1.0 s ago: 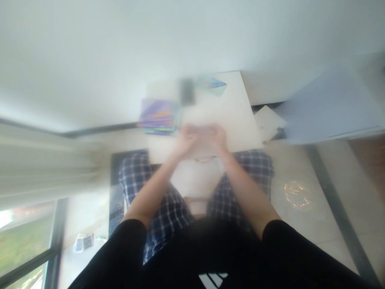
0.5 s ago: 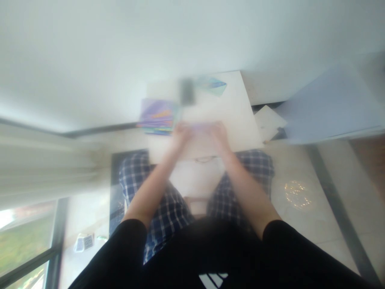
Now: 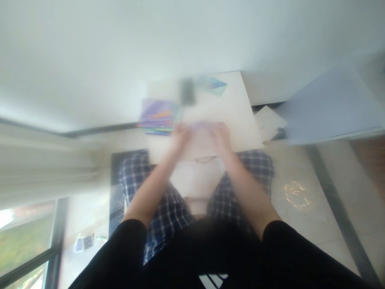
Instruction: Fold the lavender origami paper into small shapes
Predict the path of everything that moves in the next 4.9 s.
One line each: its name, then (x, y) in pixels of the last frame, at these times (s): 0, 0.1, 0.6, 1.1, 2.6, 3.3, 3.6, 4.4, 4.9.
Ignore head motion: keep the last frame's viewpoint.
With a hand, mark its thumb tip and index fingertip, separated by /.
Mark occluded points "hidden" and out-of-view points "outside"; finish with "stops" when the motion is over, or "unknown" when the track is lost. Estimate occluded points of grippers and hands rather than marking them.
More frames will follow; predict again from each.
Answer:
left hand: (190, 128)/(187, 129) (191, 127)/(187, 128) (189, 127)/(183, 127) (193, 129)/(186, 123) (187, 132)/(191, 131) (193, 130)/(190, 125) (193, 130)/(191, 127) (199, 135)/(198, 133) (197, 130)/(196, 127)
right hand: (210, 124)/(214, 126) (211, 124)/(214, 125) (210, 123)/(215, 124) (207, 124)/(213, 125) (208, 125)/(210, 126) (206, 125)/(210, 120) (205, 126)/(209, 123) (200, 134)/(200, 130) (205, 126)/(204, 131)

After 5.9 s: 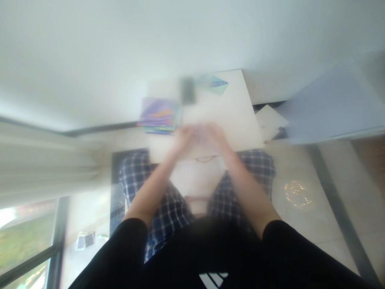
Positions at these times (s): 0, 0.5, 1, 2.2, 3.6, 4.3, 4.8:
lavender origami paper: (199, 132) (200, 133) (200, 132) (202, 128) (201, 124) (196, 124) (196, 125)
left hand: (196, 128)/(196, 131) (195, 129)/(196, 133) (195, 128)/(194, 133) (201, 133)/(201, 122) (196, 131)/(194, 125) (189, 126)/(190, 124) (189, 125)/(186, 117)

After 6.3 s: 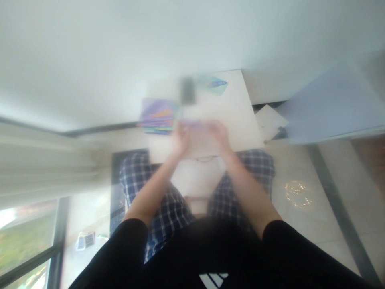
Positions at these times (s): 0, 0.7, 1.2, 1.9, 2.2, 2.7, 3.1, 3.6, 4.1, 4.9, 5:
left hand: (188, 126)/(187, 125) (194, 127)/(191, 126) (193, 127)/(189, 120) (193, 128)/(195, 126) (192, 127)/(194, 123) (195, 126)/(192, 122) (194, 126)/(195, 123) (197, 133)/(197, 120) (194, 129)/(191, 129) (196, 130)/(193, 130) (197, 129)/(196, 127)
right hand: (203, 128)/(205, 125) (206, 128)/(206, 126) (203, 128)/(203, 121) (208, 124)/(206, 124) (205, 127)/(203, 127) (199, 134)/(198, 122) (201, 132)/(202, 122) (207, 127)/(208, 124) (200, 130)/(198, 127) (201, 130)/(202, 129) (201, 129)/(202, 128)

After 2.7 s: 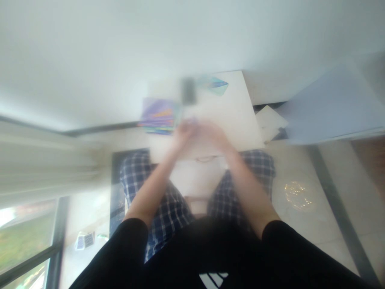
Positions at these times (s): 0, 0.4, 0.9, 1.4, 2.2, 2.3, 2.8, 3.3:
left hand: (195, 126)/(192, 122) (195, 126)/(195, 123) (198, 133)/(198, 120) (195, 129)/(191, 129) (197, 130)/(194, 130) (198, 129)/(196, 127) (192, 124)/(194, 125) (195, 125)/(194, 129)
right hand: (199, 134)/(199, 122) (201, 132)/(202, 122) (207, 128)/(208, 124) (201, 130)/(199, 127) (201, 130)/(202, 129) (201, 129)/(203, 128) (199, 133)/(198, 132) (199, 132)/(202, 126)

